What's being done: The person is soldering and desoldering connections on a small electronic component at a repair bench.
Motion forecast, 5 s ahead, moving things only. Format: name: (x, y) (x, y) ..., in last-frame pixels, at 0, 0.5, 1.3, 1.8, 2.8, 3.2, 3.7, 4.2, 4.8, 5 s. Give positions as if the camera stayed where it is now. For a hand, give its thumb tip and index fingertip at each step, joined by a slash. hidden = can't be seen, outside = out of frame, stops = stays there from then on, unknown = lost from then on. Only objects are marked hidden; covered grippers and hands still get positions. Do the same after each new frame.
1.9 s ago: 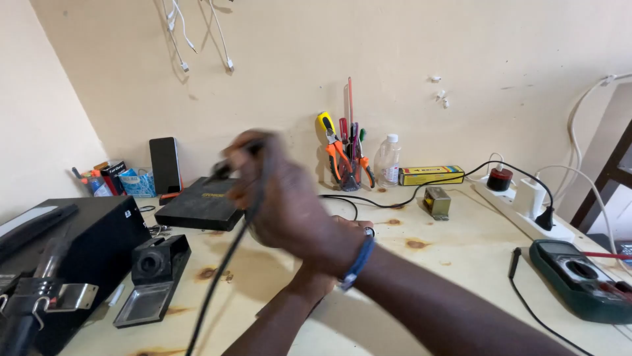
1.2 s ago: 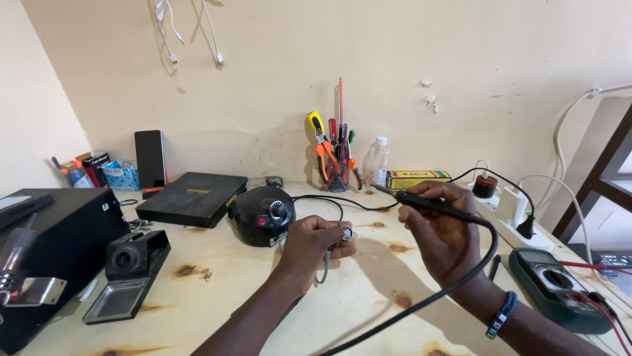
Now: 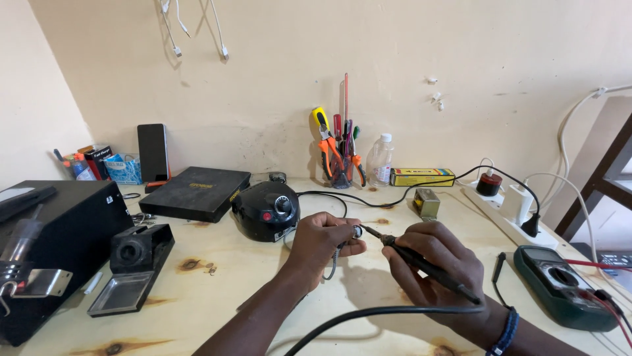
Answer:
black soldering iron: (413, 258) (398, 270) stops
right hand: (389, 251)/(399, 244) (381, 264)/(384, 255) stops

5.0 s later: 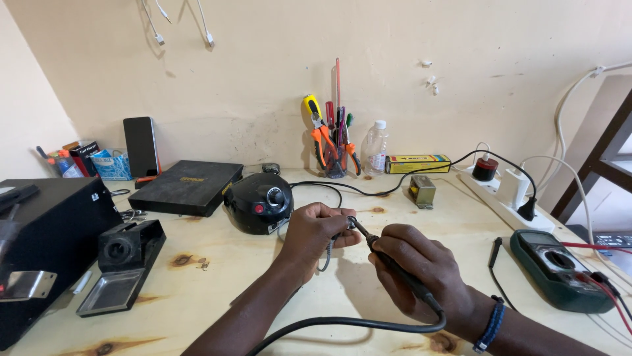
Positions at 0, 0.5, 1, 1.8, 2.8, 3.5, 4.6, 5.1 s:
black soldering iron: (389, 260) (389, 259) (389, 259) (396, 256) (395, 257) (399, 239) (395, 254) (395, 254)
right hand: (375, 256)/(374, 246) (373, 254)/(374, 244) (374, 254)/(374, 244) (376, 248)/(379, 243) (379, 250)/(380, 239) (385, 234)/(384, 223) (375, 249)/(379, 237) (376, 249)/(379, 237)

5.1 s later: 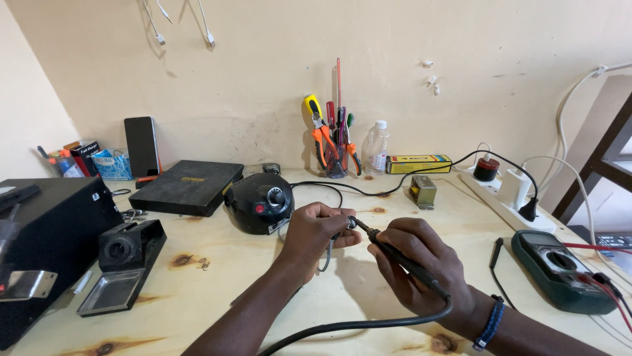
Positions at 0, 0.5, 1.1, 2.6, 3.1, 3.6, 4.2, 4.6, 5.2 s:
black soldering iron: (396, 254) (396, 255) (394, 257) (405, 244) (410, 230) (407, 232) (404, 236) stops
right hand: (377, 249)/(380, 236) (376, 248)/(379, 236) (376, 251)/(378, 240) (386, 237)/(391, 225) (391, 227)/(394, 215) (389, 231)/(392, 216) (385, 234)/(387, 219) stops

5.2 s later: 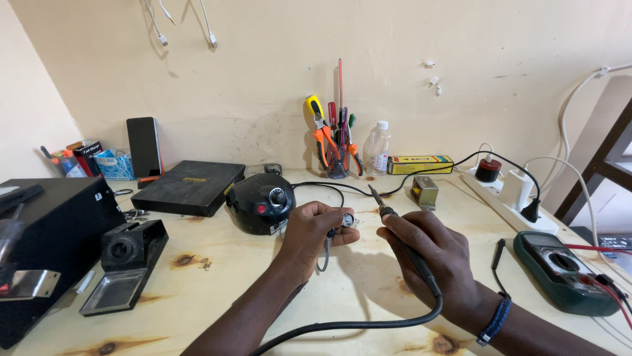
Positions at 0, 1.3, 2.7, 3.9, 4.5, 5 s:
black soldering iron: (402, 238) (392, 220) (377, 216) (388, 212) stops
round metal connector with gray cable: (346, 221) (365, 227) (356, 228) (366, 226) stops
left hand: (348, 210)/(340, 217) (366, 225)/(362, 229) (371, 240)/(372, 230) (364, 224)/(363, 224) (363, 226)/(365, 228) (365, 226)/(368, 227)
right hand: (382, 235)/(385, 220) (371, 235)/(378, 212) (364, 222)/(357, 209) (372, 230)/(371, 203) (372, 229)/(368, 212) (373, 228)/(369, 210)

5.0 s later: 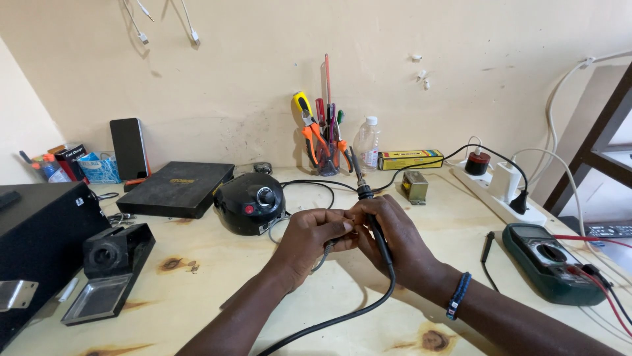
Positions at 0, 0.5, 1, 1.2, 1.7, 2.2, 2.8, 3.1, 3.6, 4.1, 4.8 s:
right hand: (360, 227)/(355, 209) (371, 221)/(364, 199) (362, 233)/(361, 201) (357, 235)/(357, 203) (359, 232)/(357, 200) (355, 233)/(368, 211) (358, 232)/(368, 212) (359, 234)/(367, 213) (364, 237)/(363, 205) (364, 229)/(360, 206) (362, 231)/(356, 209)

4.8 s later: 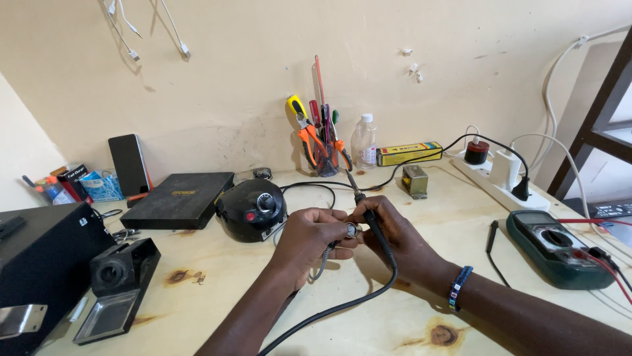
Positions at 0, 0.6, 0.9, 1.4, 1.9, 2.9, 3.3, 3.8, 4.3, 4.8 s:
black soldering iron: (369, 218) (377, 213) (377, 213) (377, 217) (381, 220) (406, 237) (407, 238) (393, 255) (384, 254) (387, 252)
round metal connector with gray cable: (350, 230) (351, 230) (351, 230) (349, 230) (345, 231) (341, 229) stops
left hand: (349, 235)/(348, 227) (348, 229)/(351, 218) (350, 231)/(346, 228) (350, 228)/(341, 226) (351, 228)/(342, 224) (342, 218)/(331, 224) (337, 220)/(324, 223) (336, 220)/(325, 224) (336, 220)/(328, 224) (337, 220)/(323, 225)
right hand: (362, 231)/(354, 209) (370, 227)/(362, 203) (368, 229)/(359, 203) (365, 232)/(359, 208) (364, 222)/(360, 210) (383, 234)/(384, 220) (379, 235)/(390, 217) (368, 253)/(377, 241) (372, 247)/(361, 238) (364, 245)/(374, 235)

